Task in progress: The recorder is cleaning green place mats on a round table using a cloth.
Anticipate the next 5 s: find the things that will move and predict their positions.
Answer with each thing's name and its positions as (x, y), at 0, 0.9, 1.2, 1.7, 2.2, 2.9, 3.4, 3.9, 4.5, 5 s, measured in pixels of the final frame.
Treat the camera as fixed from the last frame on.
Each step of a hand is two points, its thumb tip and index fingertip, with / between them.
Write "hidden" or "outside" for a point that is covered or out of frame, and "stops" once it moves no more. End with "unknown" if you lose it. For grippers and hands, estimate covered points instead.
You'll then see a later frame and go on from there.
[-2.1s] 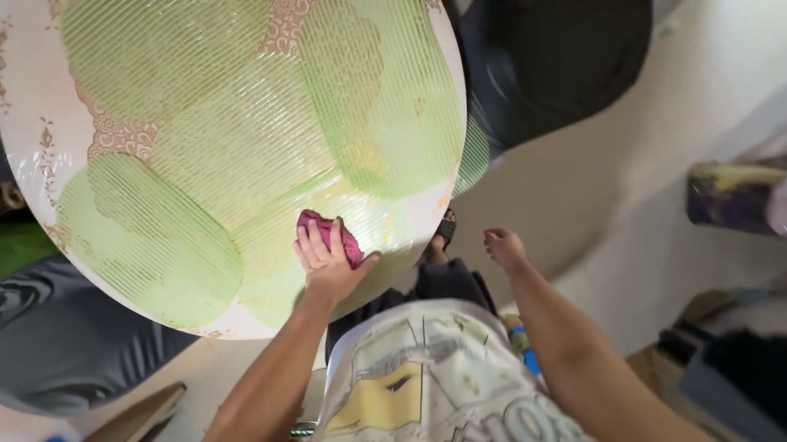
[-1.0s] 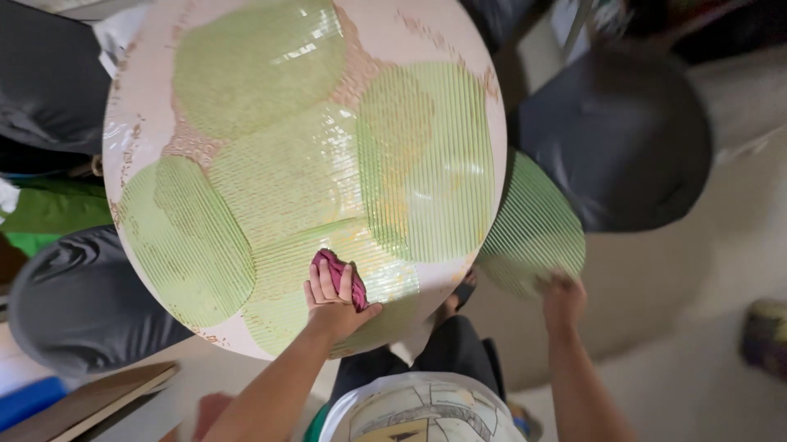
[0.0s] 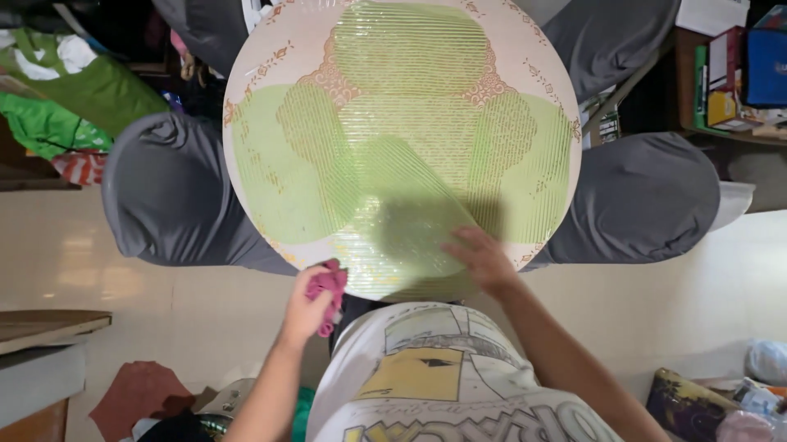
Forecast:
magenta cloth: (328, 292) (429, 235) (390, 266) (388, 287) (386, 279) (411, 222) stops
green ribbed place mat: (406, 219) (361, 211) (369, 206) (379, 213) (382, 213) (381, 224) (389, 218) stops
green ribbed place mat: (409, 49) (409, 49) (409, 49) (409, 49) (409, 49) (409, 49) (409, 49) (413, 70) (313, 60) (309, 59)
left hand: (329, 292)/(326, 272) (377, 283)/(341, 230) (379, 292)/(351, 236) (377, 293)/(357, 237) (383, 298)/(361, 239) (366, 218)/(357, 207) (364, 137)/(356, 114) (362, 86)/(340, 83) (297, 104)/(293, 104) (300, 120)/(299, 122)
right hand: (468, 260)/(447, 242) (419, 249)/(434, 228) (397, 278)/(395, 267) (395, 297)/(394, 285) (393, 293)/(393, 284) (412, 239)/(417, 228) stops

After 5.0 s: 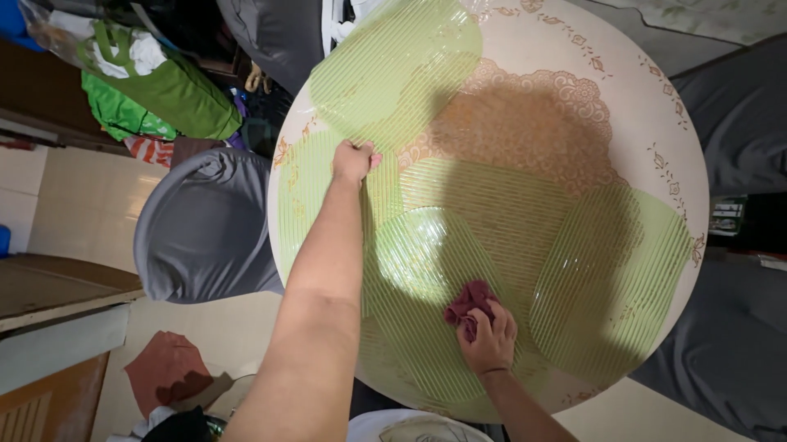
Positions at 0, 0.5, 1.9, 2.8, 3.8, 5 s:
magenta cloth: (471, 303) (472, 301) (458, 292) (412, 297) (500, 342) (499, 347)
green ribbed place mat: (437, 304) (437, 304) (425, 298) (441, 323) (433, 348) (441, 324)
green ribbed place mat: (396, 71) (406, 72) (413, 77) stops
left hand: (369, 142)/(367, 143) (372, 142)/(370, 142) (364, 264)/(366, 251) (351, 313)/(354, 302) (353, 335)/(354, 320) (375, 322)/(349, 288)
right hand: (465, 322)/(472, 311) (465, 321)/(473, 308) (457, 315)/(463, 301) (409, 317)/(413, 306) (491, 355)/(498, 345) (490, 366)/(501, 345)

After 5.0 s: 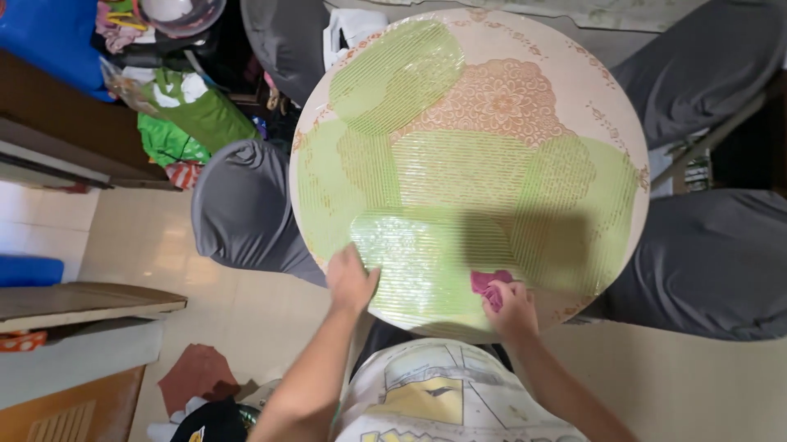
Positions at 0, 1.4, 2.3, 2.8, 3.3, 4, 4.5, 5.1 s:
magenta cloth: (491, 286) (496, 277) (432, 205) (441, 202) (477, 227) (416, 245) (456, 287) (459, 287)
green ribbed place mat: (437, 273) (439, 259) (415, 257) (415, 253) (419, 253) (419, 258) (426, 257) (419, 259)
left hand: (377, 269)/(352, 243) (404, 180)/(395, 155) (393, 305)/(390, 258) (394, 301)/(392, 256) (399, 302)/(395, 255) (397, 306)/(395, 260) (414, 253)/(405, 212) (398, 227)/(397, 214)
right hand: (485, 303)/(492, 285) (483, 296)/(501, 274) (434, 218)/(435, 210) (433, 207)/(443, 210) (475, 236)/(476, 229) (413, 256)/(412, 252) (448, 301)/(468, 268) (458, 299)/(461, 275)

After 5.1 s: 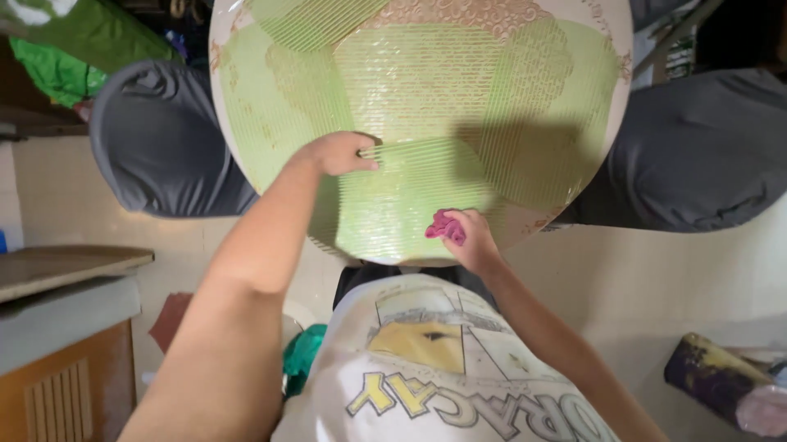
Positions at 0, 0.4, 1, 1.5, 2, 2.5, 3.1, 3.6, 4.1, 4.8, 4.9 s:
magenta cloth: (445, 227) (420, 209) (408, 229) (362, 188) (338, 165) (402, 152) (449, 212) (451, 217) (464, 214) (449, 208) (441, 205)
green ribbed place mat: (400, 200) (361, 163) (382, 209) (407, 198) (416, 203) (420, 220) (416, 222) (414, 220) (410, 224) (409, 215) (401, 215)
left hand: (374, 168)/(371, 153) (339, 214)/(320, 194) (285, 203)/(291, 208) (326, 226)/(320, 222) (338, 233)/(327, 225) (341, 233)/(333, 223) (345, 235)/(339, 229) (345, 232)/(339, 227) (345, 236)/(339, 230) (325, 208)/(331, 199) (320, 198)/(338, 201)
right hand: (444, 240)/(447, 215) (420, 212)/(426, 188) (414, 242)/(401, 226) (370, 196)/(369, 175) (344, 175)/(339, 156) (400, 164)/(397, 150) (448, 227)/(447, 217) (448, 227)/(449, 215) (461, 217)/(463, 206) (448, 222)/(447, 203) (441, 220)/(437, 201)

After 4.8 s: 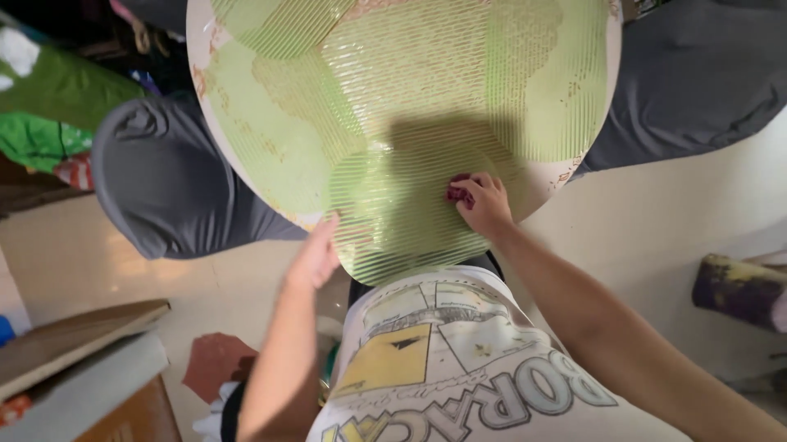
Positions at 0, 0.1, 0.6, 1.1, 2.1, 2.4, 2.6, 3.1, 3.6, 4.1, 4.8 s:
magenta cloth: (460, 189) (451, 189) (388, 216) (459, 171) (438, 132) (374, 158) (374, 244) (376, 267) (486, 215) (474, 199) (551, 122)
green ribbed place mat: (421, 206) (413, 209) (407, 191) (407, 188) (408, 184) (406, 184) (410, 196) (409, 204) (389, 171) (403, 104) (453, 173)
left hand: (337, 218)/(341, 208) (331, 210)/(348, 208) (338, 229)/(332, 214) (340, 230)/(338, 216) (343, 226)/(336, 211) (342, 226)/(336, 210) (344, 228)/(340, 216) (343, 233)/(341, 224) (334, 240)/(338, 232) (358, 216)/(354, 191) (313, 168)/(301, 116)
right hand: (462, 204)/(457, 185) (454, 203)/(446, 185) (393, 230)/(380, 216) (457, 183)/(455, 166) (441, 138)/(433, 136) (380, 166)/(374, 154) (382, 249)/(369, 239) (395, 266)/(380, 261) (488, 194)/(480, 187) (456, 164)/(450, 182) (498, 168)/(494, 164)

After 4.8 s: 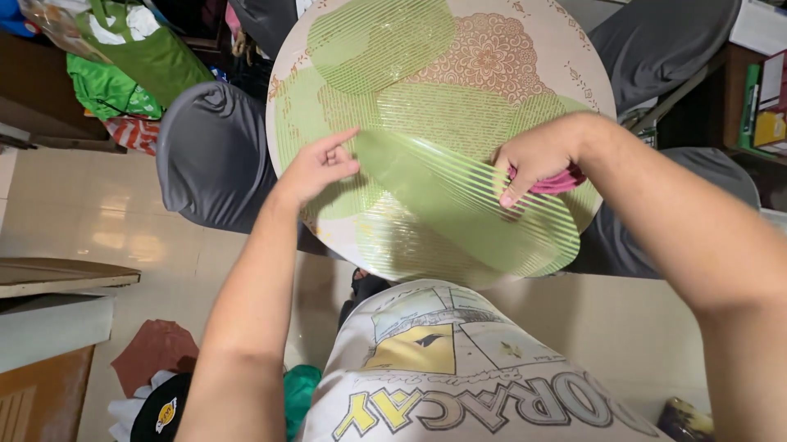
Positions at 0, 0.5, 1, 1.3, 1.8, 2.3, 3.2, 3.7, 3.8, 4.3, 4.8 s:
magenta cloth: (550, 180) (502, 186) (428, 181) (358, 236) (386, 224) (403, 214) (487, 221) (480, 263) (505, 259) (472, 248) (500, 213)
green ribbed place mat: (467, 203) (431, 228) (412, 241) (406, 250) (418, 246) (430, 248) (424, 243) (427, 240) (429, 236) (429, 193) (443, 168)
left hand: (354, 172)/(356, 132) (355, 238)/(362, 229) (338, 257)/(341, 243) (338, 268)/(343, 258) (350, 260)/(356, 248) (362, 261)/(367, 244) (355, 263)/(356, 256) (357, 259)/(361, 252) (356, 257)/(359, 249) (351, 236)/(348, 217) (332, 224)/(345, 213)
right hand: (504, 205)/(500, 204) (472, 210)/(475, 210) (425, 185)/(428, 175) (364, 243)/(356, 231) (385, 229)/(382, 223) (404, 216)/(398, 214) (488, 227)/(488, 215) (479, 274)/(472, 264) (501, 267)/(501, 254) (512, 219)/(460, 231) (505, 192)/(490, 192)

